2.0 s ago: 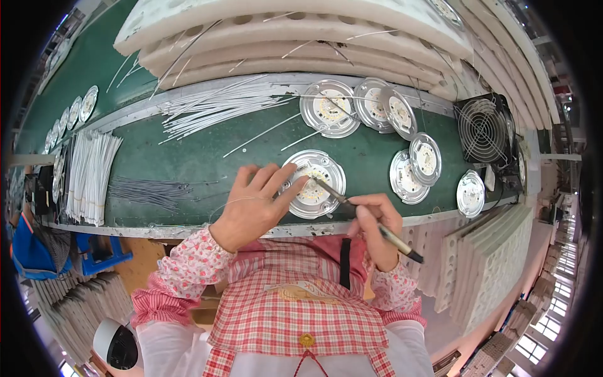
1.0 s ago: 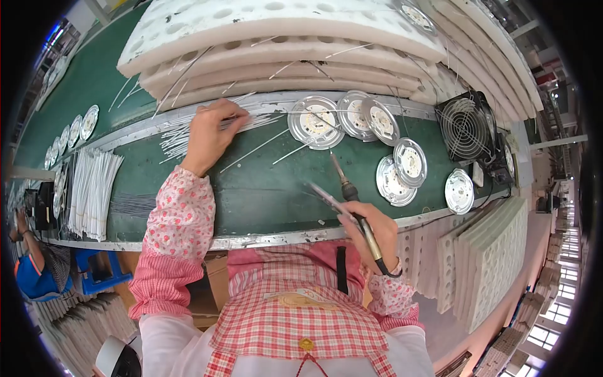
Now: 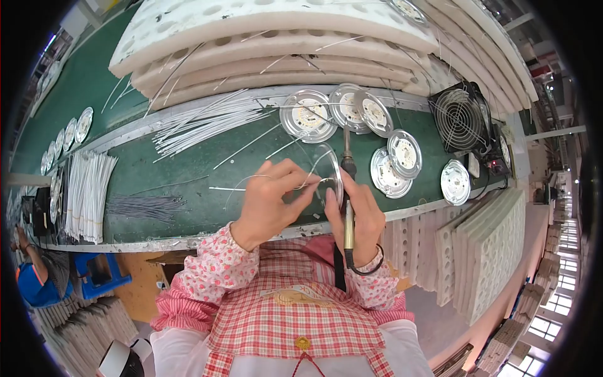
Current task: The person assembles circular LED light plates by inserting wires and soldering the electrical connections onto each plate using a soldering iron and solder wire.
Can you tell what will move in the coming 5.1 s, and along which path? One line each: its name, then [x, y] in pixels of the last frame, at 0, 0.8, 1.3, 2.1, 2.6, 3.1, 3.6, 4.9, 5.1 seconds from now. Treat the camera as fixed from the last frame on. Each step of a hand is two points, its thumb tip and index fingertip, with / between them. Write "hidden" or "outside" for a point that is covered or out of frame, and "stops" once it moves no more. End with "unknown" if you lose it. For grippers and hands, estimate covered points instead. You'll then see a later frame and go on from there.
soldering iron: [348, 193] [333, 172] [337, 186] [346, 223] [348, 223] [327, 190] [397, 151] [346, 183] [347, 188]
thin solder wire: [254, 176] [247, 173] [236, 174] [243, 188] [247, 200] [238, 212] [176, 179] [246, 181] [245, 187]
round LED plate: [328, 179] [310, 180] [302, 191] [298, 192] [298, 192] [296, 194] [345, 127] stops
round LED plate: [404, 154] [404, 154] [404, 154] [404, 154] [404, 154] [404, 154] [394, 147] [328, 186] [327, 188]
white wire: [267, 188] [250, 199] [245, 208] [236, 207] [236, 207] [235, 209] [284, 150] stops
left hand: [311, 188]/[317, 180] [295, 185]/[292, 178] [292, 163]/[272, 157] [289, 202]/[282, 206] [289, 204]/[290, 192] [271, 209]/[290, 186] [208, 175]/[211, 152] [305, 187]/[310, 178] [305, 192]/[308, 183]
right hand: [334, 192]/[342, 167] [294, 216]/[322, 141] [304, 207]/[335, 159] [335, 221]/[327, 213] [342, 216]/[330, 209] [296, 220]/[315, 174] [361, 153]/[399, 119] [357, 202]/[335, 158] [354, 203]/[333, 159]

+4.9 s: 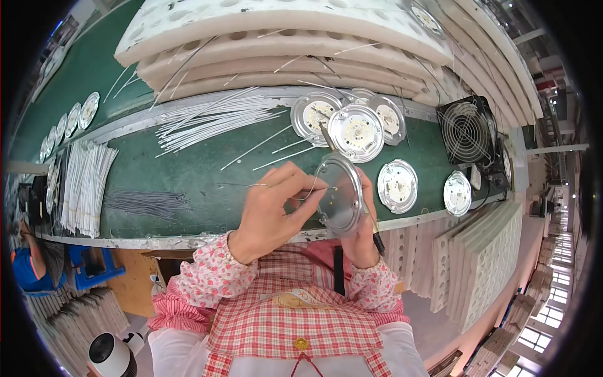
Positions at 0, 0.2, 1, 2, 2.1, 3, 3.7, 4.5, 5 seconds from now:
soldering iron: [358, 193] [359, 198] [319, 194] [347, 220] [349, 215] [351, 221] [336, 235] [349, 205] [344, 207]
thin solder wire: [256, 185] [254, 191] [224, 191] [226, 186] [227, 186] [225, 209] [207, 101] [248, 183] [243, 176]
round LED plate: [338, 193] [337, 196] [290, 196] [291, 194] [291, 194] [291, 194] [302, 230] [321, 181] [310, 191]
gray wire: [273, 187] [273, 191] hidden hidden hidden hidden hidden [249, 153] [273, 143]
white wire: hidden hidden hidden hidden hidden hidden [228, 106] [261, 190] [252, 196]
left hand: [316, 194]/[322, 185] [316, 199]/[320, 191] [292, 196]/[278, 184] [279, 204]/[272, 207] [280, 202]/[273, 205] [264, 210]/[287, 190] [248, 112]/[245, 106] [301, 192]/[308, 183] [293, 196]/[295, 186]
right hand: [371, 215]/[347, 166] [368, 215]/[344, 166] [269, 224]/[311, 180] [333, 213]/[326, 207] [338, 207]/[328, 204] [340, 216]/[333, 207] [323, 249]/[323, 227] [330, 203]/[339, 180] [298, 239]/[327, 183]

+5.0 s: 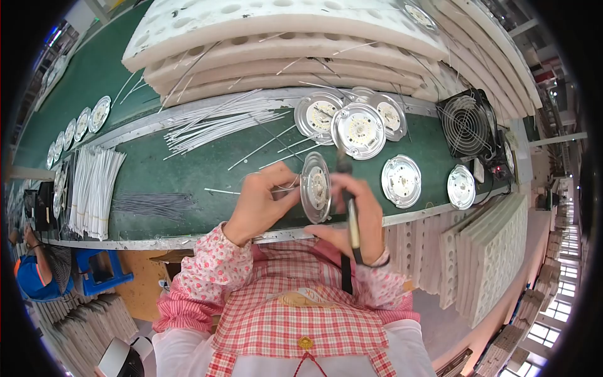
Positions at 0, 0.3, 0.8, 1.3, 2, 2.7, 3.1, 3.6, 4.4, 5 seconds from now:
soldering iron: [349, 200] [337, 169] [340, 188] [353, 224] [357, 215] [339, 198] [348, 201] [404, 164] [418, 191] [425, 190]
thin solder wire: [251, 174] [242, 183] [249, 174] [250, 182] [253, 182] [248, 205] hidden hidden hidden [328, 212]
round LED plate: [316, 187] [311, 182] [307, 190] [305, 191] [305, 191] [304, 191] [324, 178] [361, 131] stops
round LED plate: [100, 114] [100, 114] [100, 114] [100, 114] [100, 114] [100, 114] [100, 114] [103, 109] [88, 89] [355, 157]
round LED plate: [83, 124] [83, 124] [83, 124] [83, 124] [83, 124] [83, 124] [83, 124] [83, 124] [83, 104] [336, 185]
gray wire: [278, 141] [290, 136] [315, 145] [339, 153] stops
white wire: [259, 193] [253, 198] [247, 198] [242, 194] [242, 194] [243, 194] [276, 181] [301, 159] stops
left hand: [300, 192]/[301, 182] [301, 189]/[301, 178] [306, 184]/[290, 172] [291, 200]/[284, 202] [292, 198]/[295, 191] [278, 208]/[300, 187] [235, 167]/[236, 157] [118, 97]/[83, 110] [92, 132]/[86, 92] [374, 220]/[373, 184]
right hand: [306, 233]/[332, 177] [299, 219]/[326, 145] [304, 215]/[334, 166] [344, 217]/[338, 210] [353, 212]/[342, 207] [306, 219]/[331, 178] [315, 208]/[348, 161] [386, 141]/[420, 119] [383, 196]/[426, 171] [393, 185]/[432, 168]

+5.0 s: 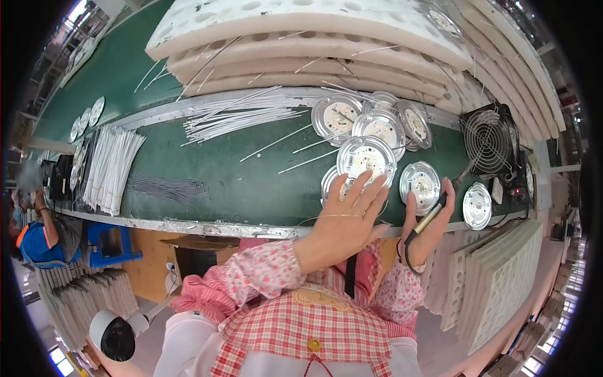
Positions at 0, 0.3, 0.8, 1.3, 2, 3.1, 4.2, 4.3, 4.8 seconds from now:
soldering iron: [438, 205] [388, 171] [342, 193] [318, 161] [311, 180] [454, 222] [367, 212] [369, 209] [363, 217]
thin solder wire: [334, 216] [196, 198] [162, 178] [215, 173] [221, 187] [215, 181] [257, 189] [259, 188] [266, 205]
round LED plate: [366, 162] [363, 164] [320, 189] [312, 173] [289, 188] [470, 197] stops
gray wire: hidden hidden [174, 182] [228, 175] [234, 184] [227, 179] [278, 189] stops
left hand: [381, 229]/[383, 192] [227, 185]/[225, 186] [195, 182]/[198, 173] [262, 175]/[275, 159] [268, 194]/[274, 186] [258, 185]/[261, 180] [309, 199]/[312, 194] [314, 198]/[317, 192] [315, 204]/[323, 196]
right hand: [406, 196]/[448, 182] [349, 187]/[391, 147] [299, 212]/[336, 153] [333, 175]/[321, 140] [258, 224]/[304, 160] [421, 207]/[467, 198] [345, 213]/[351, 202] [343, 209]/[354, 200] [337, 213]/[347, 205]

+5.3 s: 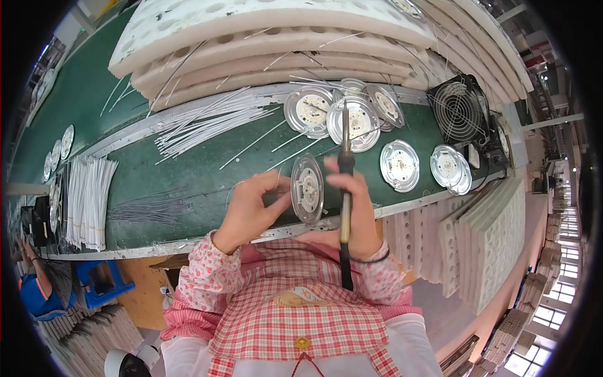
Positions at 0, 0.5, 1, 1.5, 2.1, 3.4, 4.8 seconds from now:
soldering iron: [346, 184] [334, 173] [345, 190] [324, 203] [359, 222] [344, 210] [366, 186]
thin solder wire: [236, 187] [240, 194] [260, 206] [281, 219] [239, 191] [207, 114] [263, 182]
round LED plate: [307, 188] [304, 189] [310, 190] [309, 189] [309, 189] [320, 211] [328, 192]
left hand: [290, 196]/[292, 188] [286, 199]/[283, 194] [293, 189]/[291, 180] [299, 227]/[294, 221] [291, 204]/[284, 204] [251, 110]/[247, 105] [310, 198]/[316, 187]
right hand: [301, 234]/[332, 171] [288, 218]/[323, 159] [324, 207]/[335, 178] [314, 228]/[309, 214] [350, 215]/[348, 206] [311, 240]/[334, 196] [318, 228]/[350, 171]

